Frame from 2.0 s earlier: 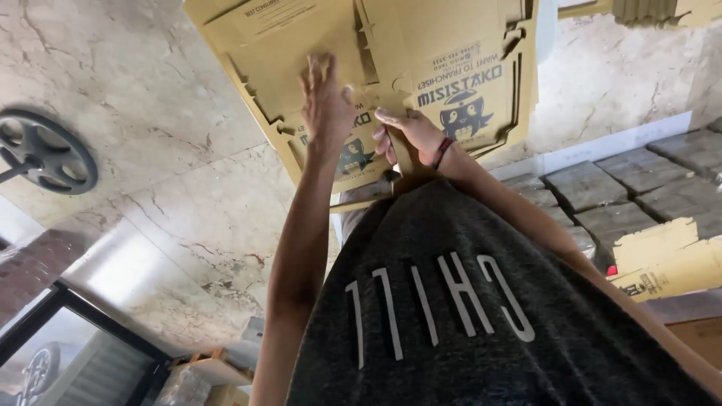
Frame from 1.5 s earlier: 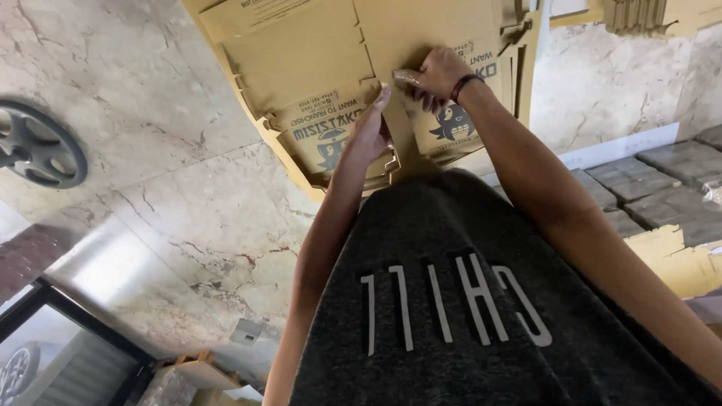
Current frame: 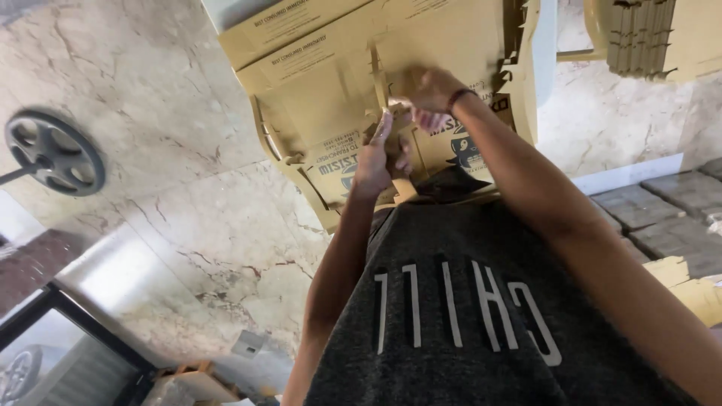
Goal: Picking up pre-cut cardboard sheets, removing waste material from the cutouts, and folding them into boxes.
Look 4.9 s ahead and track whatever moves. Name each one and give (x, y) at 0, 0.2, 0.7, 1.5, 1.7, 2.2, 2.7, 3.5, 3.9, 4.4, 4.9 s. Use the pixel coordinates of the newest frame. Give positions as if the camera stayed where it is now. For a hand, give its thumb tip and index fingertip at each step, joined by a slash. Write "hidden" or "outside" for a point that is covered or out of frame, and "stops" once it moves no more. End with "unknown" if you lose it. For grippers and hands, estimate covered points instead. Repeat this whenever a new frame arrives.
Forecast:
stack of printed die-cut cardboard sheets: (384, 101) (386, 89) (387, 99) (398, 98) (403, 101) (427, 108) (415, 100) (432, 98) (439, 92) (459, 100) (445, 113)
left hand: (389, 110)/(408, 125) (400, 105)/(419, 109) (370, 158)/(394, 122) (446, 129)/(412, 135) (502, 114)/(459, 117) (533, 71)/(499, 63) (514, 72)/(508, 73) (547, 51)/(531, 51) (528, 56)/(528, 59) (532, 54)/(524, 55) (512, 45)/(508, 57)
right hand: (414, 75)/(417, 119) (384, 83)/(397, 86) (468, 83)/(482, 70) (517, 120)/(536, 106) (518, 131)/(535, 113) (514, 157)/(504, 155) (528, 96)/(534, 88) (542, 92)/(546, 82) (549, 94)/(558, 78) (547, 102)/(555, 85) (534, 119)/(542, 107)

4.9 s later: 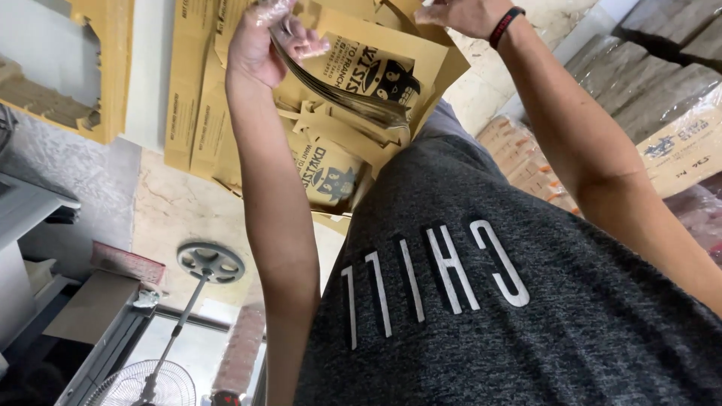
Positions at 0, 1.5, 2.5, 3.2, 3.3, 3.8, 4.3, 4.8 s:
stack of printed die-cut cardboard sheets: (310, 96) (299, 93) (295, 91) (306, 97) (306, 99) (312, 109) (306, 120) (305, 104)
left hand: outside/(298, 10) outside (281, 35)/(308, 40) (308, 21)/(313, 18) (307, 34)/(324, 49) (272, 81)/(290, 66) (312, 22)/(335, 30) (340, 2)/(319, 4)
right hand: (415, 13)/outside (423, 22)/(415, 23) (428, 22)/(424, 21) (431, 34)/(430, 20) (440, 56)/(435, 35) (461, 56)/(472, 76) (507, 15)/(514, 2) (476, 67)/(441, 72)

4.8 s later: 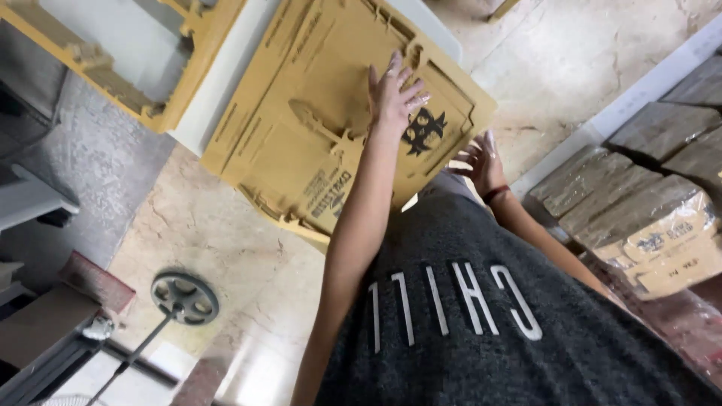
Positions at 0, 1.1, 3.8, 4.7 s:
stack of printed die-cut cardboard sheets: (344, 133) (332, 135) (323, 122) (320, 137)
left hand: (396, 56)/(375, 61) (244, 147)/(236, 141) unknown
right hand: (490, 130)/(459, 133) (418, 75)/(429, 44) (438, 71)/(441, 70) (460, 112)/(447, 105)

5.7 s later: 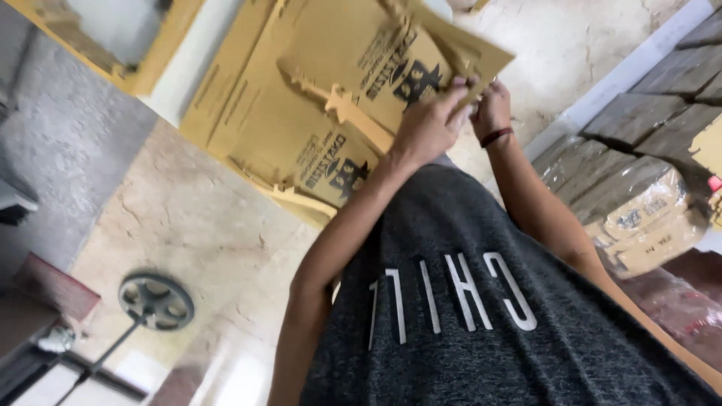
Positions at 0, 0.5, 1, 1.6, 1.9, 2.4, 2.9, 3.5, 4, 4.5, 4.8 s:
stack of printed die-cut cardboard sheets: (335, 101) (341, 101) (342, 91) (354, 133) (369, 143) (354, 159) (350, 166) (334, 121) (346, 109) (356, 138) (366, 133)
left hand: (470, 111)/(474, 90) (455, 91)/(459, 80) (320, 92)/(324, 63) (298, 219)/(318, 201) (333, 200)/(322, 182) (327, 241)/(312, 246) (342, 234)/(346, 233) (289, 224)/(297, 216) (253, 126)/(233, 103) (285, 152)/(289, 149) (303, 113)/(298, 117)
right hand: (478, 81)/(475, 75) (491, 64)/(480, 68) (493, 50)/(502, 51) (370, 144)/(370, 122) (374, 146)/(379, 136) (354, 219)/(356, 207) (351, 223)/(343, 217) (377, 202)/(393, 194) (379, 187)/(393, 185) (428, 190)/(437, 185) (435, 188)/(444, 176)

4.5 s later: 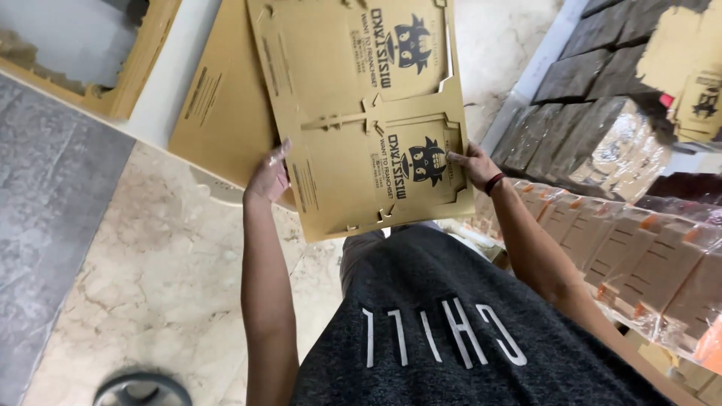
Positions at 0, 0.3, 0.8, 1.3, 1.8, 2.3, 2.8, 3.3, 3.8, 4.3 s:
stack of printed die-cut cardboard sheets: (363, 116) (370, 111) (364, 97) (322, 95) (318, 97) (314, 96) (319, 85) (330, 75) (319, 85) (322, 76)
left hand: (297, 142)/(296, 145) (303, 105)/(295, 116) (341, 176)/(339, 166) (380, 152)/(385, 153) (303, 217)/(283, 227) (306, 204)/(287, 208) (436, 38)/(381, 10) (421, 50)/(381, 10) (422, 61)/(386, 11) (442, 59)/(400, 11)
right hand: (444, 154)/(449, 149) (455, 144)/(456, 133) (456, 15)/(458, 4) unknown

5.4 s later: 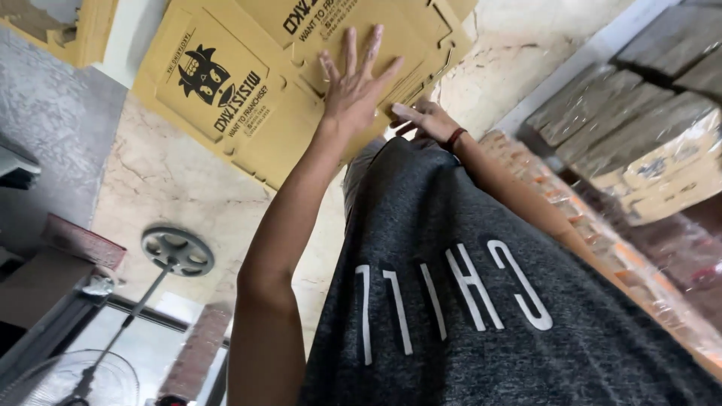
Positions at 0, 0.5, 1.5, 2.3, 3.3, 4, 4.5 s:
stack of printed die-cut cardboard sheets: (296, 73) (282, 79) (289, 70) (290, 62) (284, 61) (293, 63) (306, 56)
left hand: (345, 91)/(403, 55) (365, 105)/(397, 59) (364, 101)/(396, 54) (371, 91)/(390, 37) (353, 83)/(389, 36) (324, 72)/(378, 44) (440, 62)/(429, 46)
right hand: (396, 106)/(395, 122) (374, 115)/(378, 141) (370, 110)/(379, 136) (368, 112)/(370, 132) (365, 104)/(374, 125) (379, 110)/(380, 110) outside/(467, 3)

